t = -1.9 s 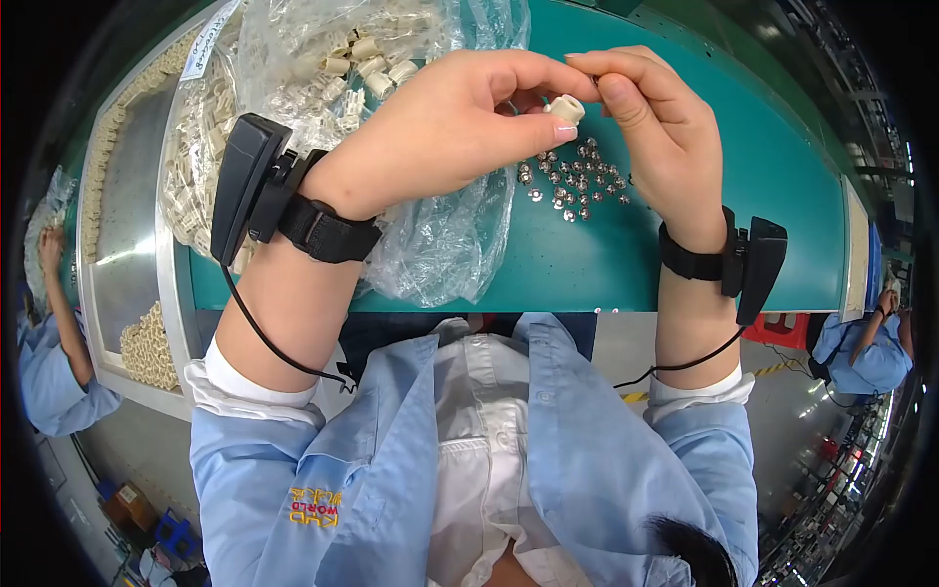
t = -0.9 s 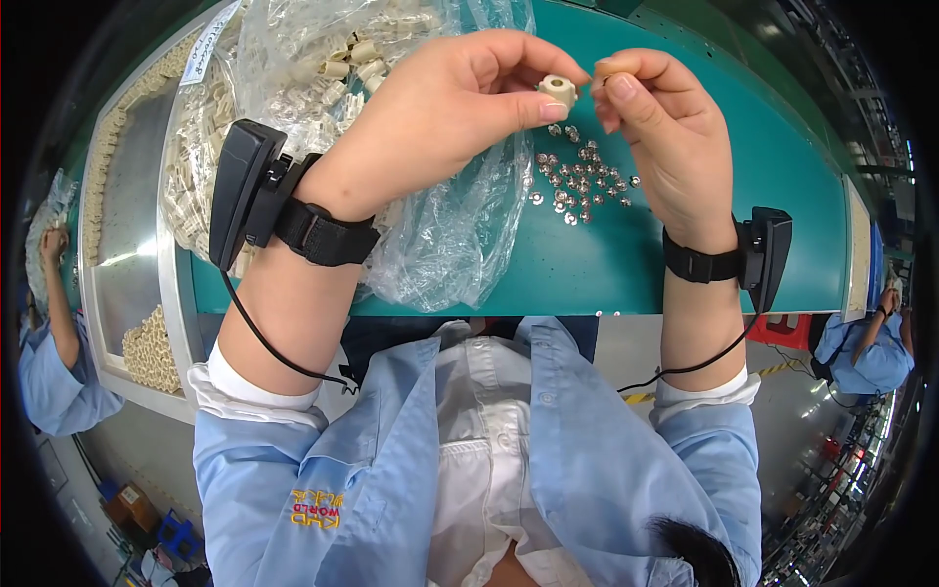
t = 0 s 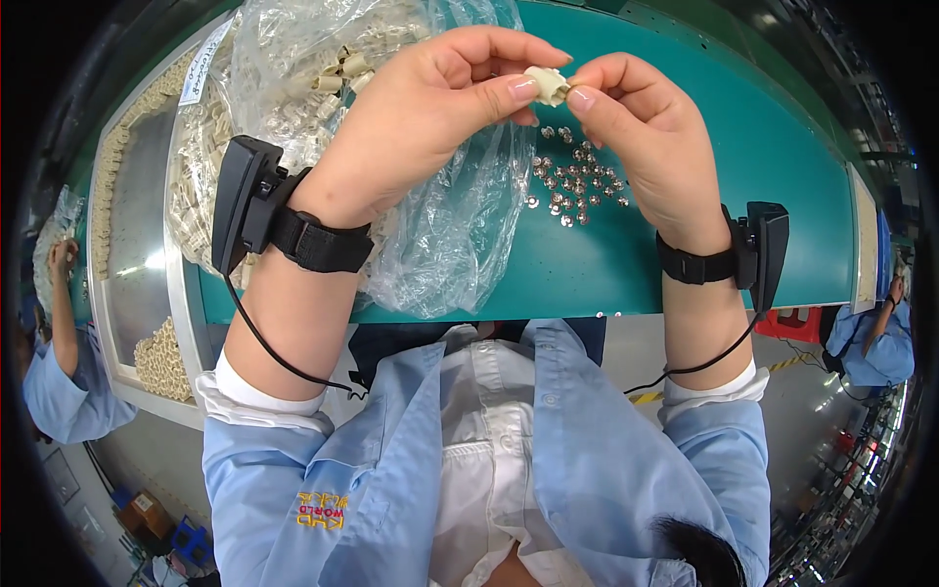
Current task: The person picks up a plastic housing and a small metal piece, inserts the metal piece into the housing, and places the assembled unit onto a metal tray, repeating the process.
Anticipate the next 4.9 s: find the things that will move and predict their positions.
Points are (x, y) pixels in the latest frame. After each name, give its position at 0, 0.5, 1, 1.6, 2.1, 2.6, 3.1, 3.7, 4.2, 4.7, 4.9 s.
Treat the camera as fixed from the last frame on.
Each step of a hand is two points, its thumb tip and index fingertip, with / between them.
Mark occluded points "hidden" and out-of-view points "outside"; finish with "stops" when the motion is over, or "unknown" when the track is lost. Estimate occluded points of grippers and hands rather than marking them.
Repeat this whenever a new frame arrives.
cream plastic housing: (547, 85) (553, 89) (544, 73) (505, 31) (198, 257) hidden hidden hidden hidden hidden hidden
left hand: (542, 83)/(558, 64) (538, 126)/(559, 103) (540, 84)/(555, 48) (523, 59)/(524, 16) (220, 254)/(195, 234) (149, 335)/(143, 336) (168, 339)/(168, 339) (417, 98)/(413, 80) (360, 117)/(337, 99) (439, 81)/(430, 62) (540, 94)/(543, 84)
right hand: (578, 96)/(572, 94) (581, 97)/(574, 101) (555, 98)/(561, 90) (591, 43)/(583, 47) (567, 62)/(564, 66) (574, 85)/(574, 89) (583, 124)/(582, 125) (571, 47)/(572, 53) (558, 50)/(563, 61) (554, 71)/(560, 70) (560, 97)/(565, 91)

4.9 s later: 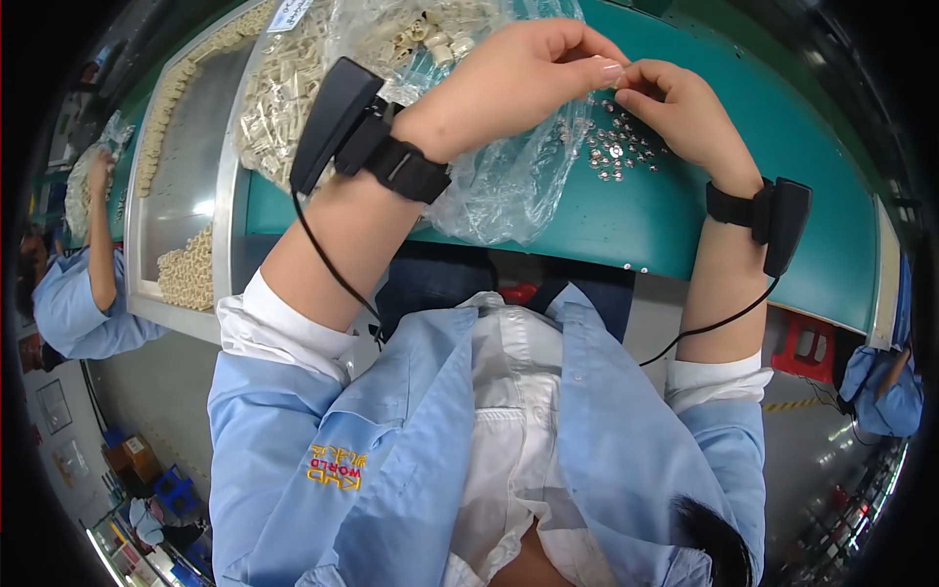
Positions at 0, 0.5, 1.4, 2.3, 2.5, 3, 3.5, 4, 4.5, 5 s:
cream plastic housing: hidden (565, 53) (597, 77) (596, 78) (592, 84) (584, 78) (581, 81) (584, 86) (577, 85) (586, 74)
small round metal piece: hidden (606, 111) (618, 83) (616, 79) (607, 84) hidden hidden hidden hidden hidden
left hand: (604, 77)/(607, 72) (581, 71)/(602, 59) (596, 77)/(603, 70) (593, 79)/(601, 69) (592, 87)/(597, 73) (586, 80)/(591, 72) (585, 78)/(589, 68) (586, 82)/(588, 76) (581, 93)/(579, 69) (583, 95)/(601, 64)
right hand: (619, 92)/(624, 89) (616, 107)/(626, 110) (634, 84)/(620, 70) (629, 83)/(623, 70) (619, 88)/(616, 75) (607, 86)/(608, 72) (602, 88)/(601, 82) (596, 95)/(603, 86) (603, 81)/(592, 83) (636, 53)/(621, 52)

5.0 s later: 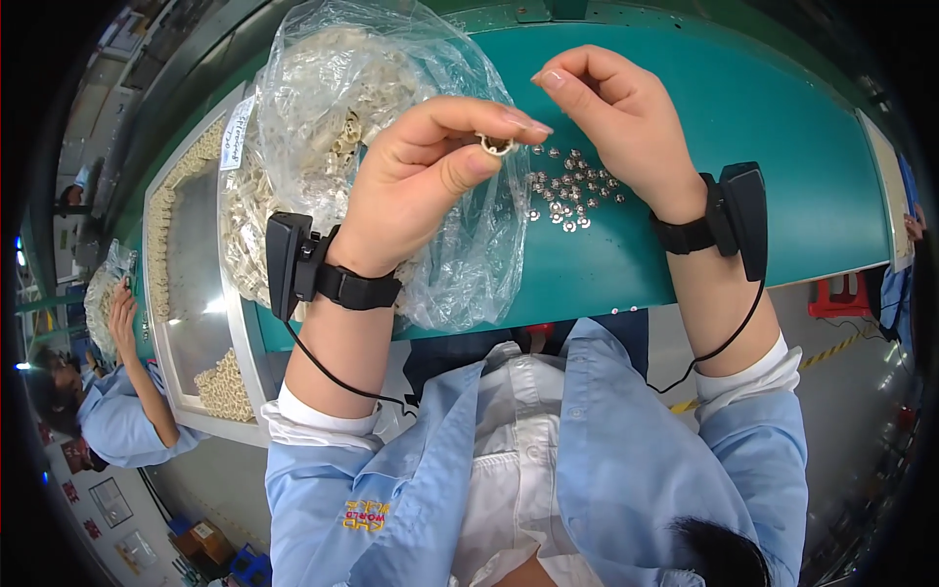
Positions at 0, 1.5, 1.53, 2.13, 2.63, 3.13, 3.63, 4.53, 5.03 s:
left hand: (501, 167)/(511, 124) (214, 362)/(210, 355) (216, 362)/(212, 355) (212, 350)/(210, 340) (461, 188)/(445, 174) (428, 138)/(403, 110) (346, 135)/(338, 122) (399, 102)/(386, 86) (510, 136)/(503, 114)
right hand: (553, 79)/(541, 80) (570, 83)/(567, 90) (570, 83)/(567, 90) (573, 84)/(567, 87) (581, 68)/(575, 73) (569, 78)/(568, 86) (548, 88)/(551, 90) (551, 88)/(556, 91) (570, 123)/(572, 115)

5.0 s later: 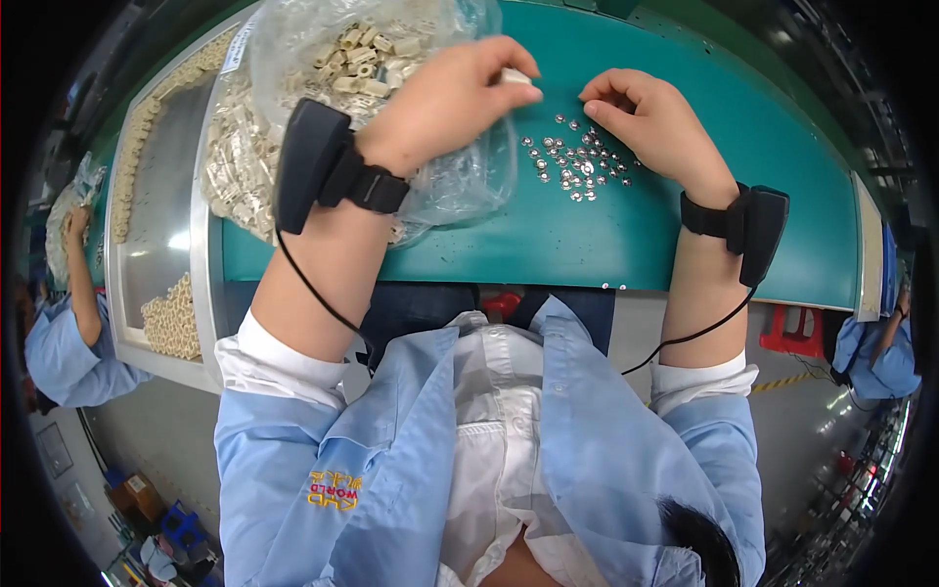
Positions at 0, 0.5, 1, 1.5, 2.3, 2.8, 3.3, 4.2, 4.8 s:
cream plastic housing: (514, 78) (522, 82) (526, 74) (537, 76) (550, 82) (542, 84) (544, 62) (194, 202) hidden
small round metal piece: hidden hidden (573, 121) (593, 97) (566, 83) hidden hidden hidden hidden
left hand: (534, 101)/(531, 81) (538, 99)/(532, 80) (547, 94)/(549, 83) (549, 80)/(562, 73) (551, 80)/(565, 72) (536, 115)/(547, 94) (532, 52)/(562, 56) (209, 206)/(197, 185) (188, 256)/(186, 253)
right hand: (590, 106)/(592, 101) (559, 148)/(561, 134) (575, 118)/(584, 121) (603, 94)/(588, 88) (578, 87)/(573, 82) (561, 88)/(553, 93) (574, 92)/(569, 79) (567, 92)/(567, 93) (557, 105)/(560, 104)

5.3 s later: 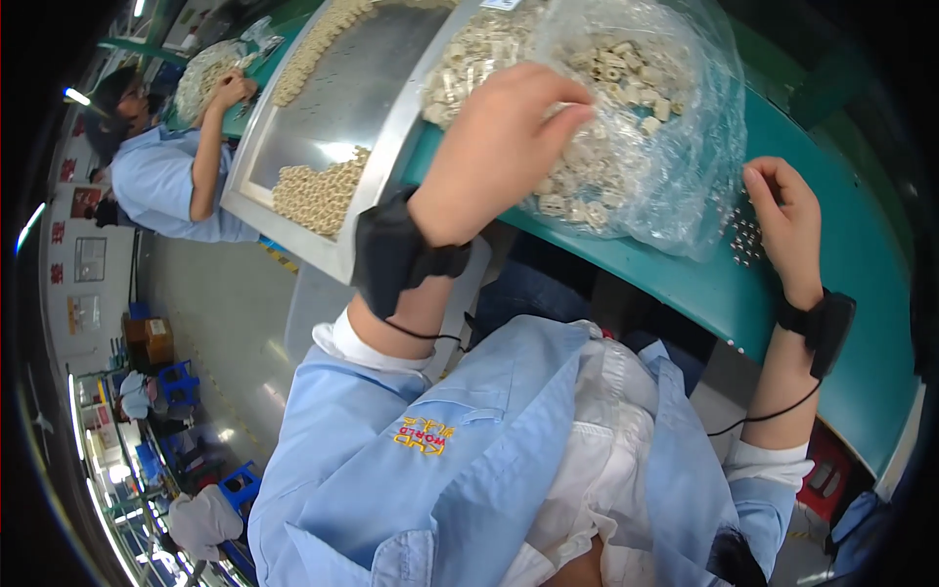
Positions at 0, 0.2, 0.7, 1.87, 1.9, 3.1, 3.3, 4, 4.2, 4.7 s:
cream plastic housing: hidden hidden (674, 92) (714, 150) (714, 150) (740, 164) (746, 162) (742, 160) (743, 148) (745, 175)
small round metal piece: hidden hidden hidden (727, 228) (727, 228) (764, 199) (765, 195) (770, 183) (768, 184) (755, 181)
left hand: (578, 111)/(578, 93) (627, 98)/(623, 87) (692, 104)/(688, 87) (732, 159)/(722, 152) (732, 159)/(722, 152) (750, 178)/(755, 166) (761, 190)/(776, 180) (750, 155)/(755, 154) (743, 146)/(747, 147) (746, 175)/(750, 170)
right hand: (749, 173)/(750, 173) (754, 170)/(753, 170) (753, 181)/(753, 178) (741, 231)/(746, 225) (741, 231)/(746, 224) (768, 204)/(762, 188) (770, 199)/(764, 182) (780, 186)/(772, 175) (777, 186)/(771, 177) (763, 188)/(760, 175)

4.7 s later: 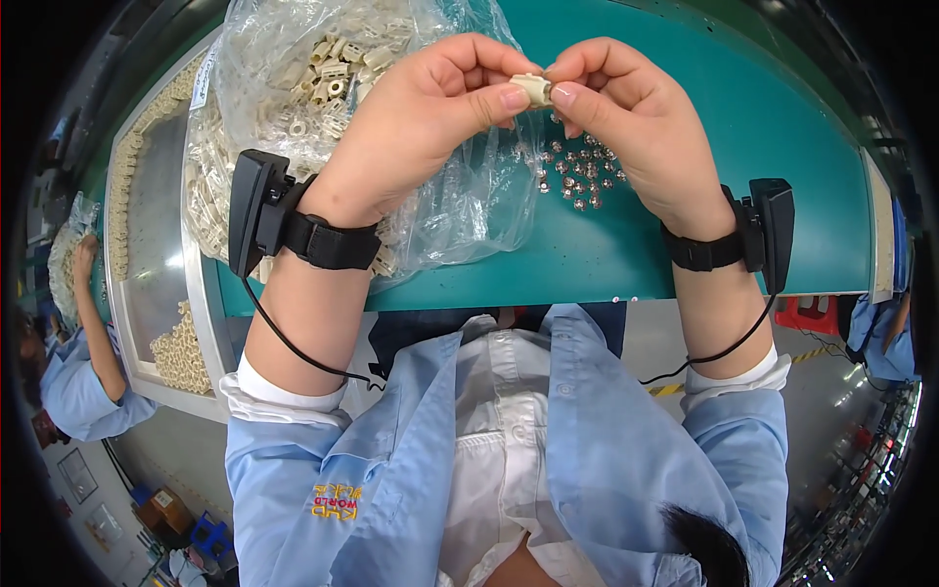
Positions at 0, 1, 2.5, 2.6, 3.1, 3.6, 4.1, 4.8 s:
cream plastic housing: (531, 91) (500, 57) hidden hidden hidden hidden hidden hidden
cream plastic housing: hidden hidden hidden hidden hidden (410, 69) (485, 58) (508, 71)
left hand: (528, 92)/(537, 80) (483, 68)/(517, 34) (166, 288)/(165, 282) (173, 268)/(172, 256) (402, 102)/(400, 88) (417, 85)/(418, 59) (512, 75)/(511, 58) (532, 80)/(536, 74)
right hand: (561, 93)/(553, 79) (573, 57)/(560, 49) (566, 76)/(561, 73) (566, 77)/(559, 73) (562, 64)/(560, 61) (555, 71)/(552, 69) (561, 136)/(562, 123) (570, 153)/(570, 142)

